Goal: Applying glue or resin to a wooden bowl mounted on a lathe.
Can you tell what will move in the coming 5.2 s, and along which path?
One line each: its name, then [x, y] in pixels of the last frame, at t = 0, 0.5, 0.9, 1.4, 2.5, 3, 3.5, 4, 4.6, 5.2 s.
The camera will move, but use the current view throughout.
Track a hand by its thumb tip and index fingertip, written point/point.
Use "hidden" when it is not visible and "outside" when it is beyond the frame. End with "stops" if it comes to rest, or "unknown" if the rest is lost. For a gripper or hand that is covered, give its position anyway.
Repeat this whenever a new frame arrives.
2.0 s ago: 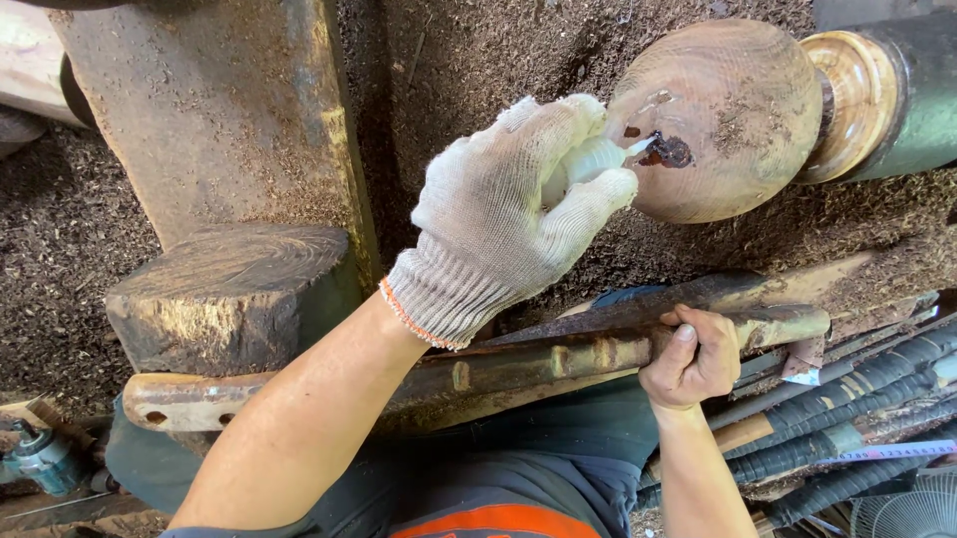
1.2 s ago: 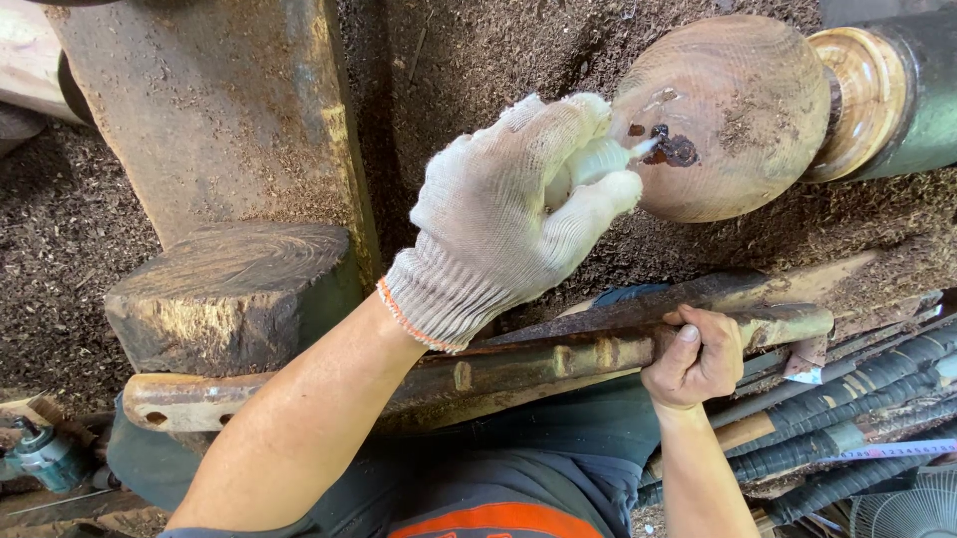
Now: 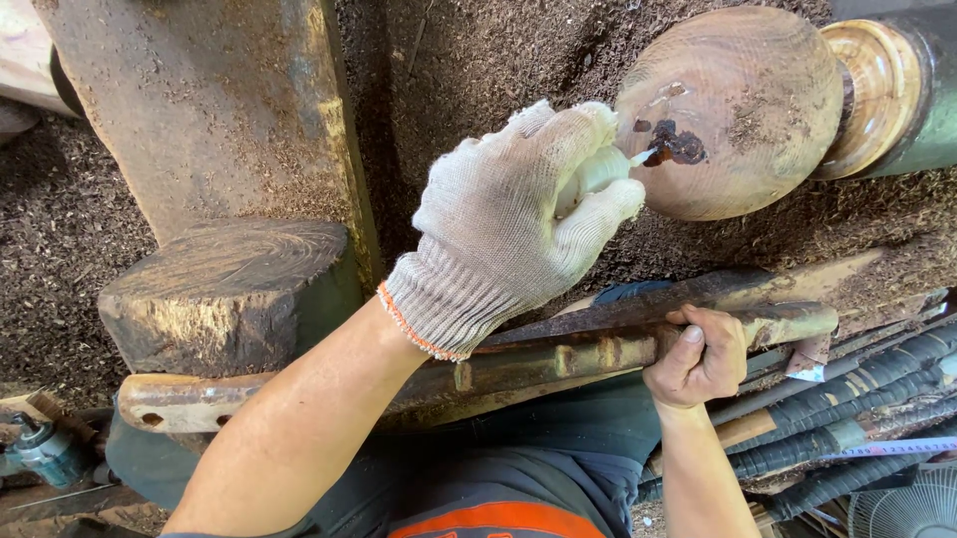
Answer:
small white glue bottle with nozzle: [598, 170] [548, 125] [401, 3] [330, 16] [414, 48] [408, 46] [474, 93] [574, 148] [554, 133] [552, 125]
round turned wooden bowl: [728, 114] [728, 114] [728, 114] [728, 114] [728, 114] [708, 113] [725, 114] [720, 101] [728, 104] [729, 103]
left hand: [640, 201]/[609, 123] [567, 136]/[572, 73] [357, 32]/outside [268, 49]/outside [366, 50]/outside [378, 53]/outside [484, 106]/[527, 24] [616, 176]/[600, 102] [609, 152]/[584, 105] [604, 145]/[572, 85]
right hand: [695, 323]/[690, 307] [660, 296]/[658, 277] [488, 210]/[479, 140] [456, 255]/[441, 225] [592, 168]/[604, 97] [603, 170]/[756, 38] [775, 57]/outside [851, 46]/[840, 13] [844, 48]/[836, 19] [841, 46]/[831, 19]

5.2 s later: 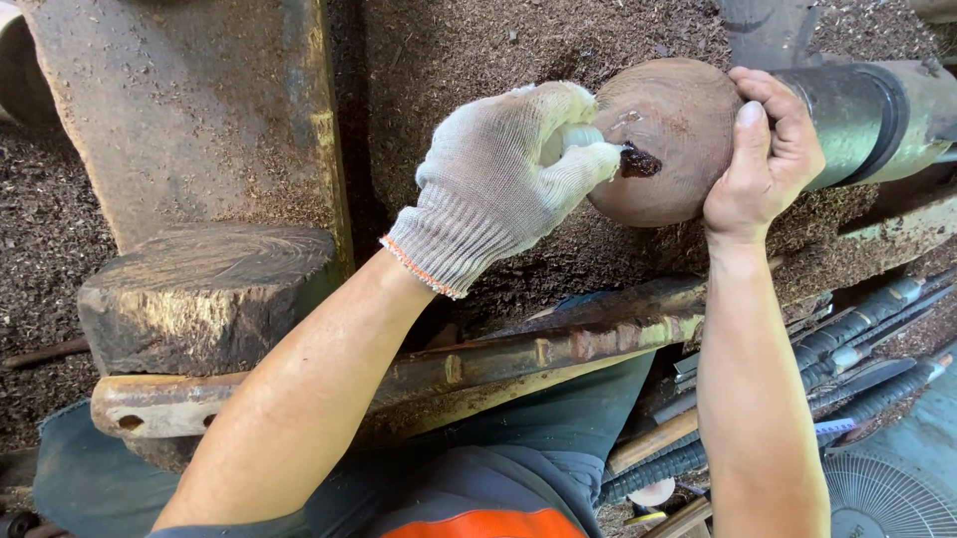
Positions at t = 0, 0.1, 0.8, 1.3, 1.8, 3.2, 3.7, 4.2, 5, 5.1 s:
small white glue bottle with nozzle: [576, 143] [574, 145] [573, 151] [570, 150] [559, 132] [573, 148] [556, 138] [543, 139] [556, 147] [555, 144]
round turned wooden bowl: [664, 142] [664, 141] [663, 140] [662, 137] [667, 149] [641, 130] stops
left hand: [621, 159]/[590, 114] [620, 160]/[589, 116] [613, 166]/[585, 136] [615, 168]/[585, 130] [611, 150]/[576, 98] [608, 164]/[583, 122] [594, 158]/[569, 115] [581, 154]/[558, 123] [593, 166]/[571, 126] [593, 166]/[571, 125]
right hand: [752, 104]/[744, 85] [752, 103]/[744, 84] [750, 102]/[742, 83] [750, 100]/[740, 83] [696, 54]/[691, 37] [703, 46]/[694, 35] [719, 46]/[709, 38] [733, 53]/[722, 42] [737, 139]/[734, 106] [738, 140]/[733, 107]

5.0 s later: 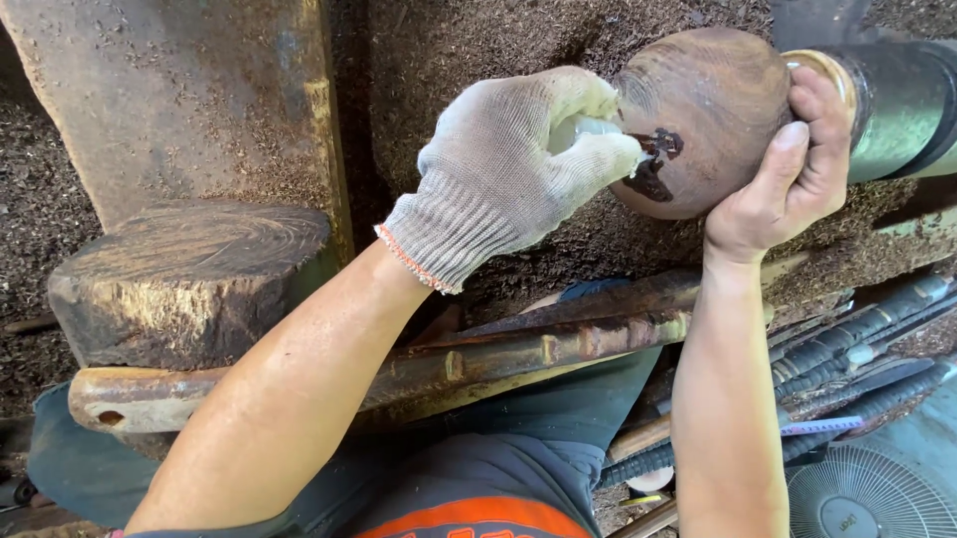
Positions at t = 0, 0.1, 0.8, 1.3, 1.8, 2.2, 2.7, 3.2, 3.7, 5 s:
small white glue bottle with nozzle: [592, 130] [591, 127] [574, 67] [533, 29] [535, 30] [571, 61] [571, 82] [601, 138] stops
round turned wooden bowl: [700, 123] [699, 124] [648, 130] [648, 130] [648, 130] [648, 130] [677, 155] [722, 138] [713, 133] [701, 127]
left hand: [634, 155]/[611, 106] [635, 155]/[611, 105] [602, 83]/[617, 25] [551, 28]/outside [558, 11]/outside [594, 47]/outside [605, 85]/[625, 59] [651, 175]/[629, 110] [654, 171]/[633, 105] [651, 163]/[628, 100]
right hand: [796, 128]/[796, 89] [797, 130]/[795, 91] [451, 233]/[452, 214] [492, 283]/[476, 253] [620, 170]/[607, 152] [612, 188]/[617, 156] [677, 153]/[706, 87] [850, 99]/[842, 60] [832, 91]/[830, 58] [801, 8]/outside

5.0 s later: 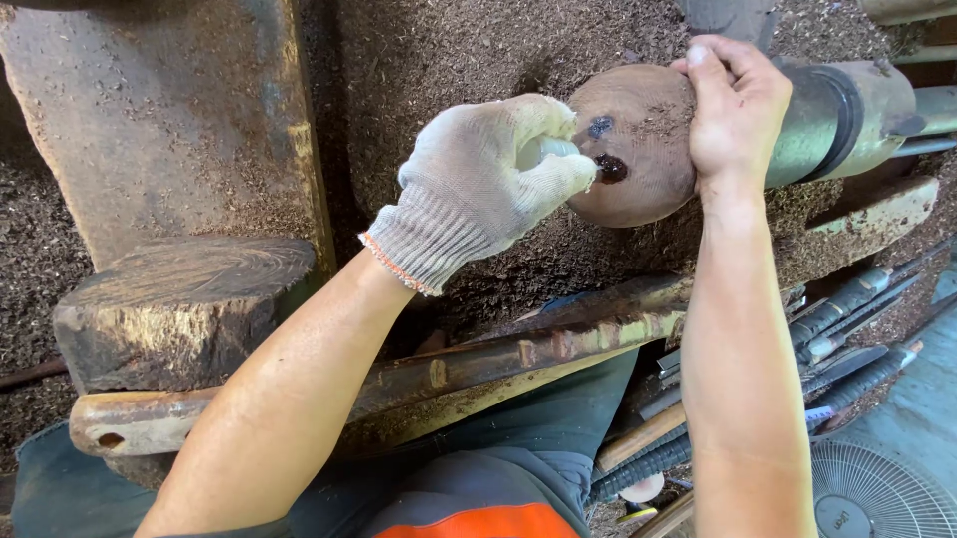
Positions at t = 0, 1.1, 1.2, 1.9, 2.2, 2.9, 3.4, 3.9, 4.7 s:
small white glue bottle with nozzle: [553, 152] [539, 139] [538, 140] [501, 98] [495, 102] [501, 105] [508, 106] [521, 122] [547, 160]
round turned wooden bowl: [634, 145] [630, 144] [629, 145] [612, 155] [612, 155] [612, 155] [612, 155] [612, 155] [633, 154]
left hand: [591, 172]/[569, 125] [582, 157]/[556, 112] [584, 156]/[557, 111] [515, 81]/[535, 70] [519, 95]/[525, 60] [514, 79]/[538, 83] [519, 78]/[541, 66] [529, 86]/[548, 72] [588, 172]/[569, 134]
right hand: [697, 50]/[693, 40] [695, 50]/[691, 35] [695, 52]/[692, 35] [481, 291]/[474, 247] [473, 274]/[460, 231] [576, 180]/[545, 132] [547, 167]/[547, 118] [566, 172]/[564, 130] [719, 106]/[703, 91]

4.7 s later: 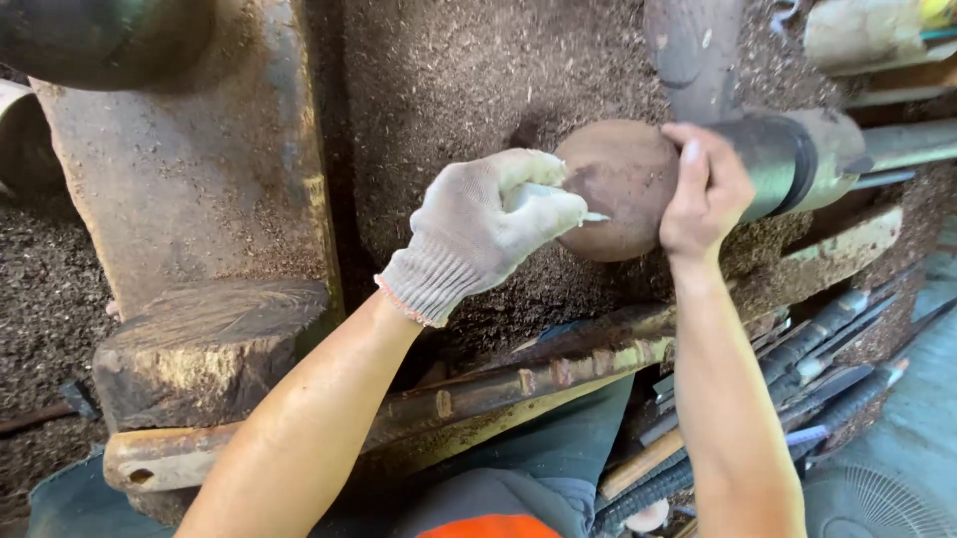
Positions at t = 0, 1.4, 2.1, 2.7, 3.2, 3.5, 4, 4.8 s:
round turned wooden bowl: [616, 190] [615, 187] [612, 186] [608, 184] [601, 185] [602, 185] [601, 185] [593, 196]
right hand: [688, 146]/[673, 133] [638, 118]/[627, 107] [635, 127]/[624, 110] [641, 123]/[628, 106] [638, 115]/[627, 101] [641, 109]/[630, 95] [643, 110]/[630, 97] [688, 269]/[674, 262]

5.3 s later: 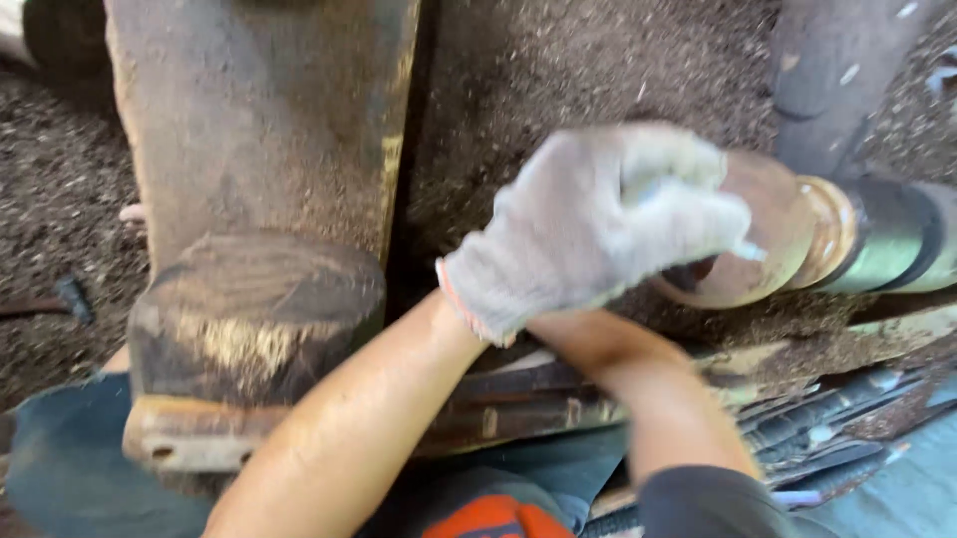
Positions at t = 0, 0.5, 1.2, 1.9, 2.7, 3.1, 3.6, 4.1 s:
small white glue bottle with nozzle: [673, 202] [677, 178] [674, 185] [671, 188] [687, 228] [692, 236] [691, 229] [684, 230]
round turned wooden bowl: [739, 229] [739, 229] [739, 229] [739, 229] [730, 221] [737, 220] [734, 216] [726, 212]
left hand: [725, 224]/[711, 181] [714, 174]/[713, 155] [712, 161]/[714, 149] [716, 175]/[717, 148] [736, 244]/[720, 214] [742, 263]/[718, 207] [737, 254]/[717, 200] [731, 254]/[710, 211]
right hand: [482, 314]/[463, 274] [528, 334]/[495, 304] [652, 228]/[679, 197] [658, 244]/[670, 227] [825, 211]/[823, 182] [839, 206]/[835, 188] [835, 200]/[831, 181] [829, 157]/[828, 136]

